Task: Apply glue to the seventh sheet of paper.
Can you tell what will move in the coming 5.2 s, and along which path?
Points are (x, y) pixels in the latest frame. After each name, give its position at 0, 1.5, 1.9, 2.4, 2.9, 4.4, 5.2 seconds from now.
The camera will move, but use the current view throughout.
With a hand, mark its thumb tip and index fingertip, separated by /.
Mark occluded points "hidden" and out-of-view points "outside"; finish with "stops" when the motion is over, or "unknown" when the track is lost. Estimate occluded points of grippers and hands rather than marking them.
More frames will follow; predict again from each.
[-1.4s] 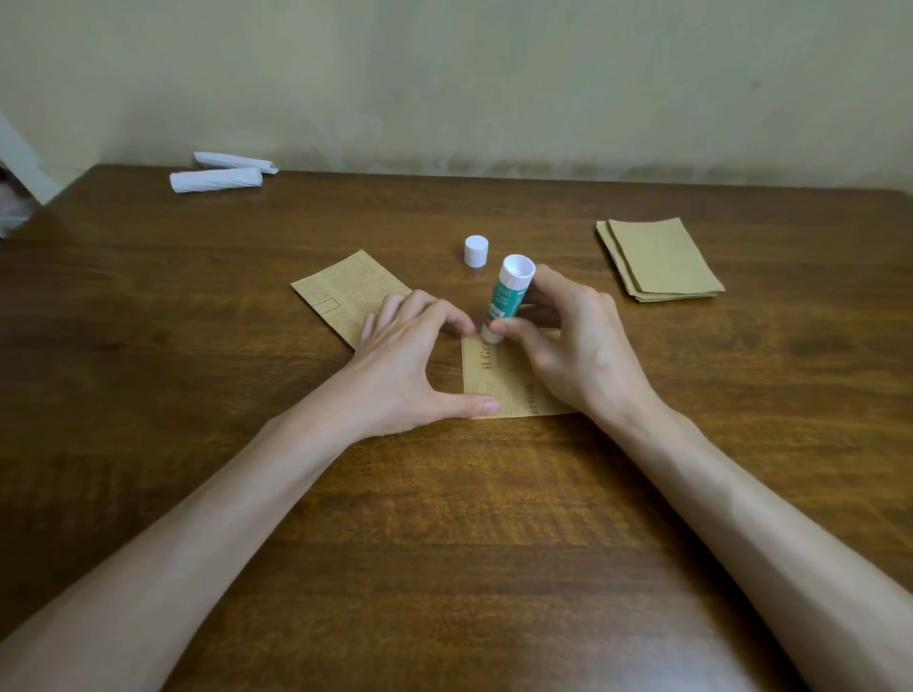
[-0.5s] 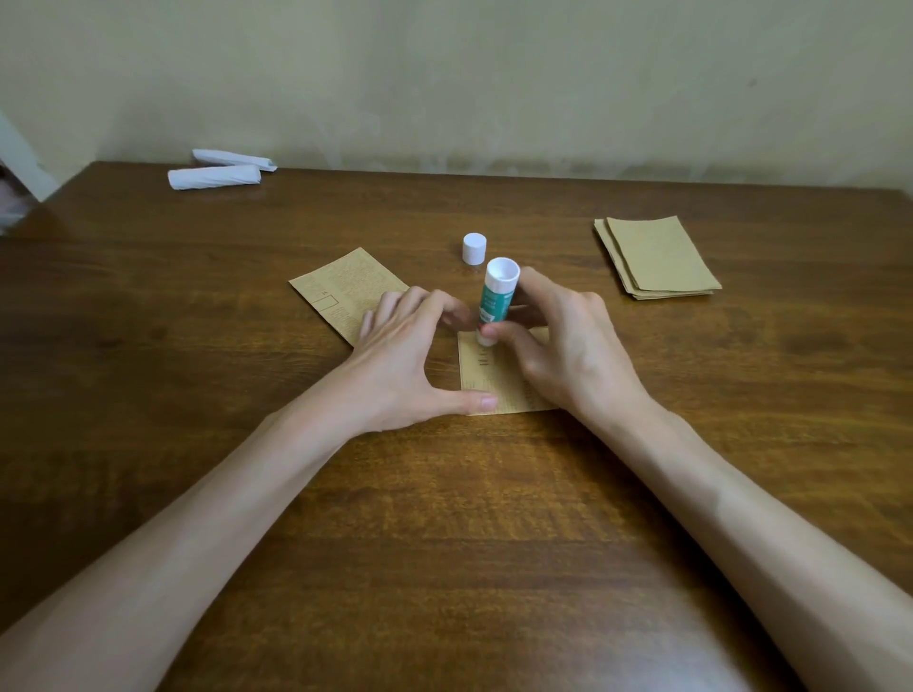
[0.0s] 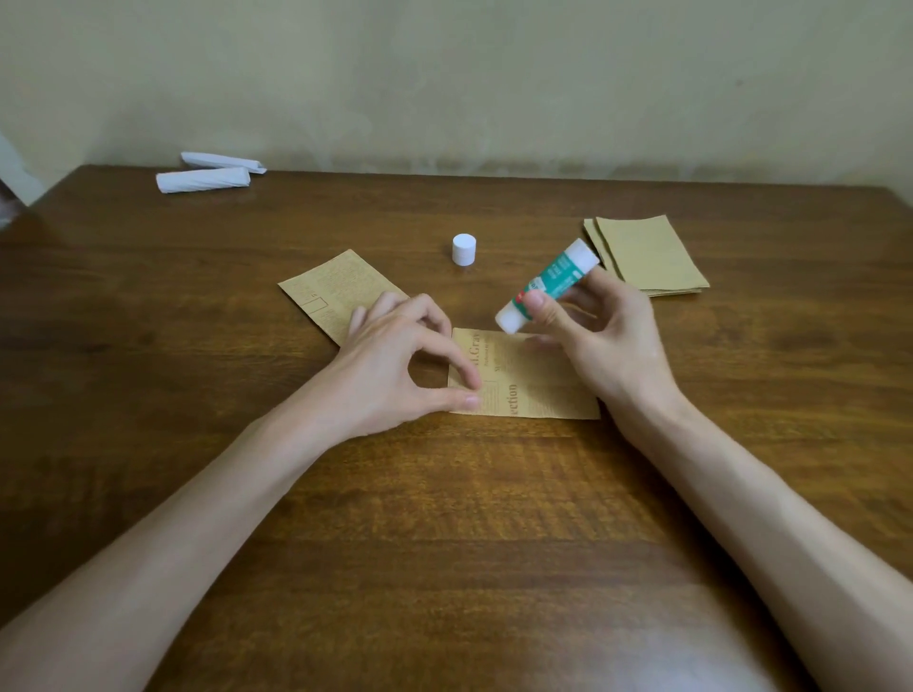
green and white glue stick: (549, 284) (519, 300) (506, 312) (502, 303) (501, 284) (507, 297) (513, 311)
printed brown paper sheet: (521, 374) (503, 350) stops
left hand: (487, 405)/(482, 386) (511, 449)/(536, 386) (513, 453)/(539, 381) stops
right hand: (526, 293)/(536, 284) (509, 320)/(513, 287) (506, 328)/(502, 302) (492, 319)/(502, 293) (495, 299)/(504, 275) (499, 315)/(506, 289) (509, 331)/(507, 312)

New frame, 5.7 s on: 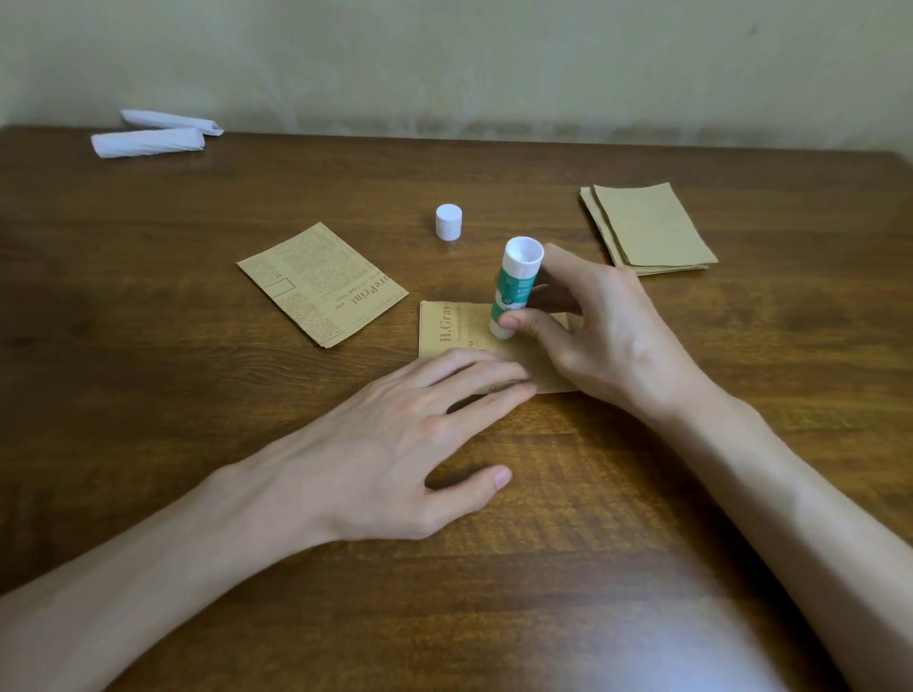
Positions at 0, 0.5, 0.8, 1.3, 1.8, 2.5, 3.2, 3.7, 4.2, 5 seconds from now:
green and white glue stick: (514, 287) (517, 264) (538, 260) (507, 289) (518, 290) (512, 264) (520, 292) (521, 283) (517, 261) (524, 285)
right hand: (506, 310)/(516, 289) (507, 284)/(514, 261) (522, 279)/(527, 258) (501, 316)/(498, 285) (508, 318)/(518, 292) (501, 292)/(510, 264) (514, 323)/(509, 293) (511, 313)/(517, 287) (510, 290)/(515, 266) (522, 316)/(517, 297)

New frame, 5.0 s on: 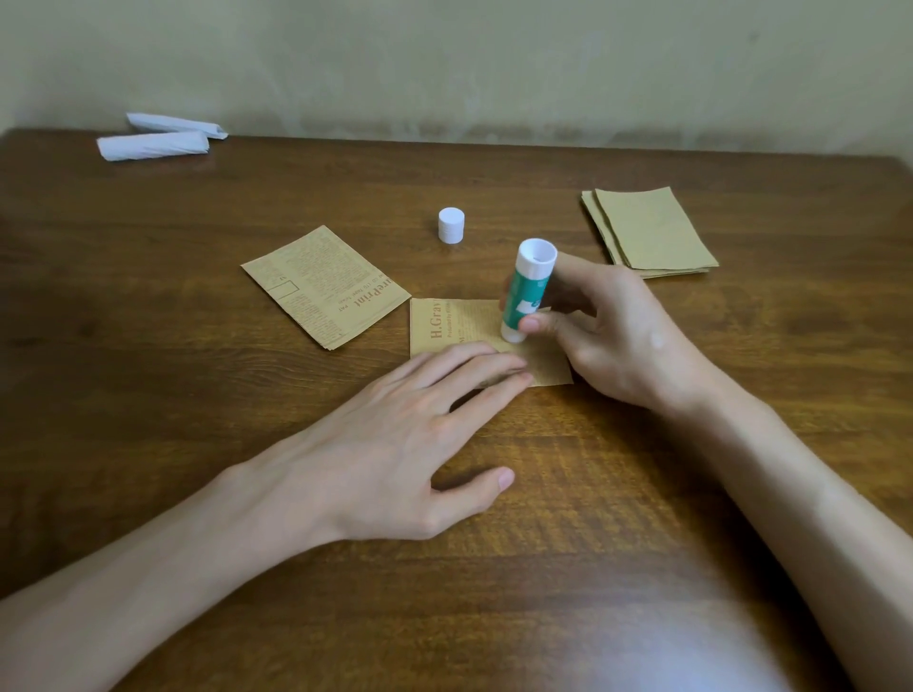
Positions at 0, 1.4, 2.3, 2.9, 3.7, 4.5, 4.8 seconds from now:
green and white glue stick: (526, 288) (558, 238) (540, 284) (533, 258) (538, 296) (549, 283) (544, 273)
right hand: (524, 319)/(519, 300) (535, 266)/(549, 240) (531, 316)/(538, 282) (521, 287)/(536, 262) (515, 328)/(522, 300) (540, 313)/(539, 279) (527, 305)/(538, 270)

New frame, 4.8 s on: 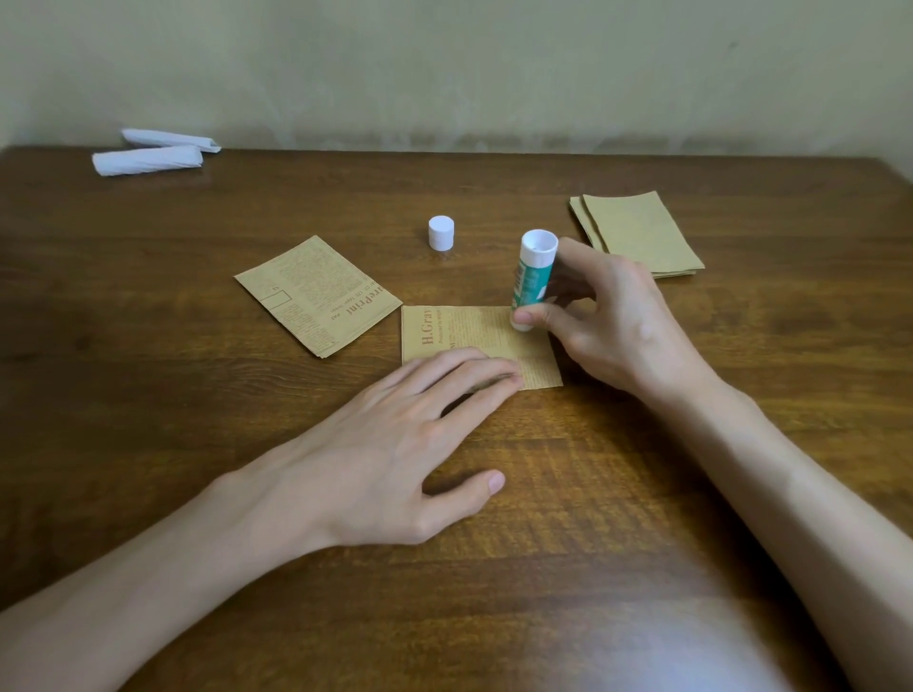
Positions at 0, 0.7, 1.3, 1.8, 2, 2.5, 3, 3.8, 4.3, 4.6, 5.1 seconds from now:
green and white glue stick: (532, 278) (548, 256) (544, 295) (553, 293) (551, 290) (549, 275) (550, 261) (506, 287) (505, 266) (531, 217) (493, 289)
right hand: (516, 310)/(526, 275) (526, 283)/(538, 251) (539, 327)/(525, 298) (545, 329)/(531, 295) (538, 331)/(535, 289) (533, 314)/(535, 276) (532, 290)/(540, 255) (493, 325)/(502, 287) (501, 302)/(505, 271) (507, 249)/(520, 217) (491, 324)/(483, 292)

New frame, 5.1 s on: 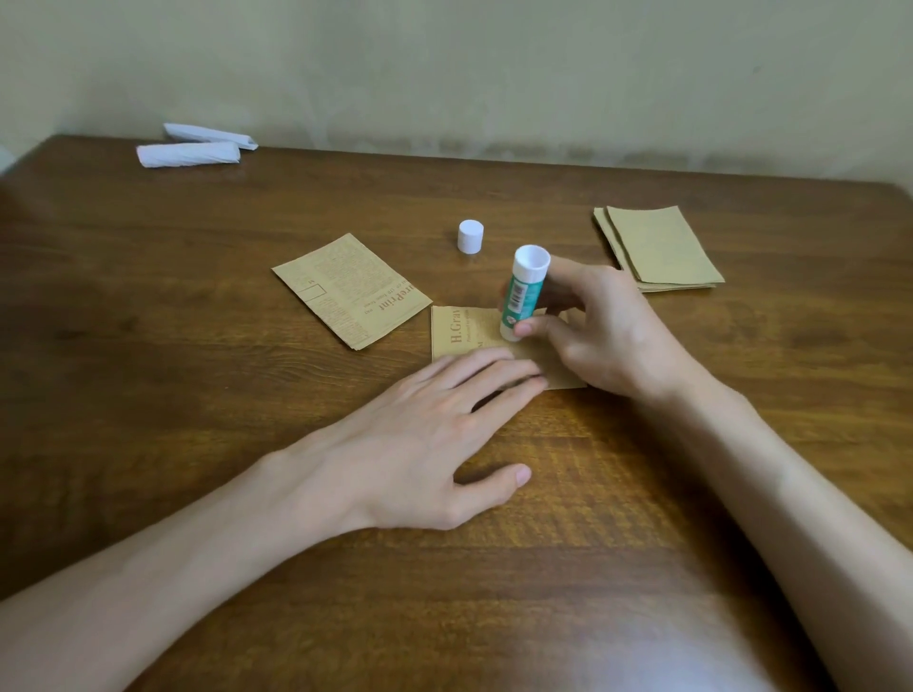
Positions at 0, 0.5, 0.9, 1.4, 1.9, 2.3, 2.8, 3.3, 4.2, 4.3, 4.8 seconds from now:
green and white glue stick: (522, 293) (514, 275) (537, 249) (508, 294) (497, 269) (509, 271) (484, 283) (502, 236) (469, 285) (465, 277) (490, 253)
right hand: (518, 325)/(512, 295) (508, 308)/(509, 280) (517, 284)/(525, 258) (504, 327)/(499, 294) (494, 303)/(485, 264) (492, 301)/(499, 268) (483, 313)/(477, 280) (478, 274)/(486, 240) (468, 319)/(459, 276) (469, 310)/(463, 275) (472, 292)/(473, 250)

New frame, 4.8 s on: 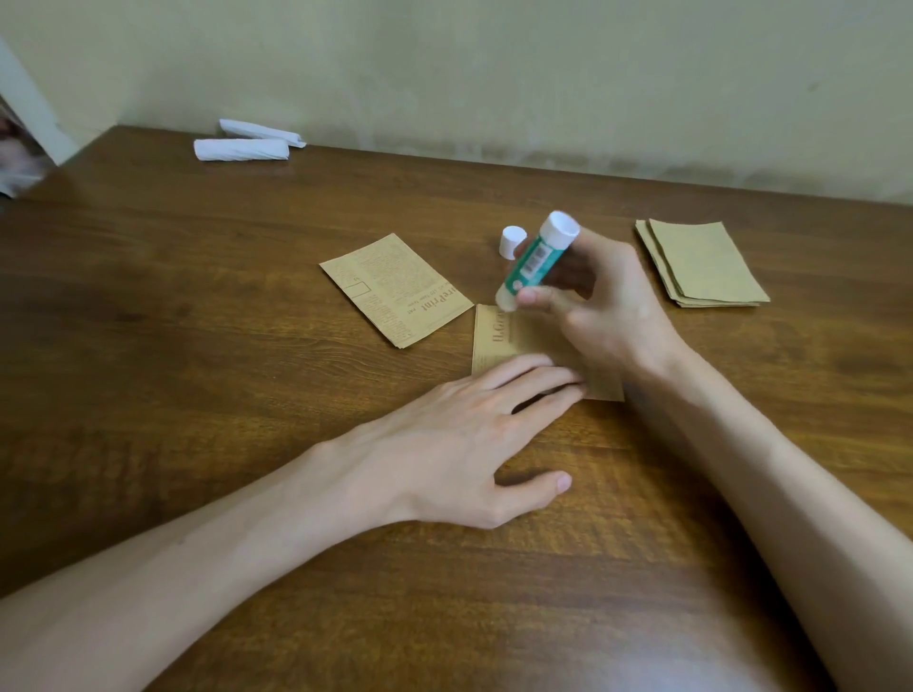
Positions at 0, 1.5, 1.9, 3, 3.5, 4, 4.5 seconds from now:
green and white glue stick: (536, 260) (651, 248) (638, 266) (558, 294) (576, 289) (626, 278) (558, 299)
printed brown paper sheet: (546, 350) (563, 387) (551, 390) stops
left hand: (570, 466)/(587, 371) (597, 409)/(598, 366) (533, 361)/(545, 334) (535, 391)/(521, 343) stops
right hand: (516, 298)/(519, 256) (619, 271)/(642, 240) (612, 288)/(616, 255) (551, 320)/(558, 293) (569, 314)/(578, 296) (605, 301)/(614, 270) (557, 325)/(557, 305)

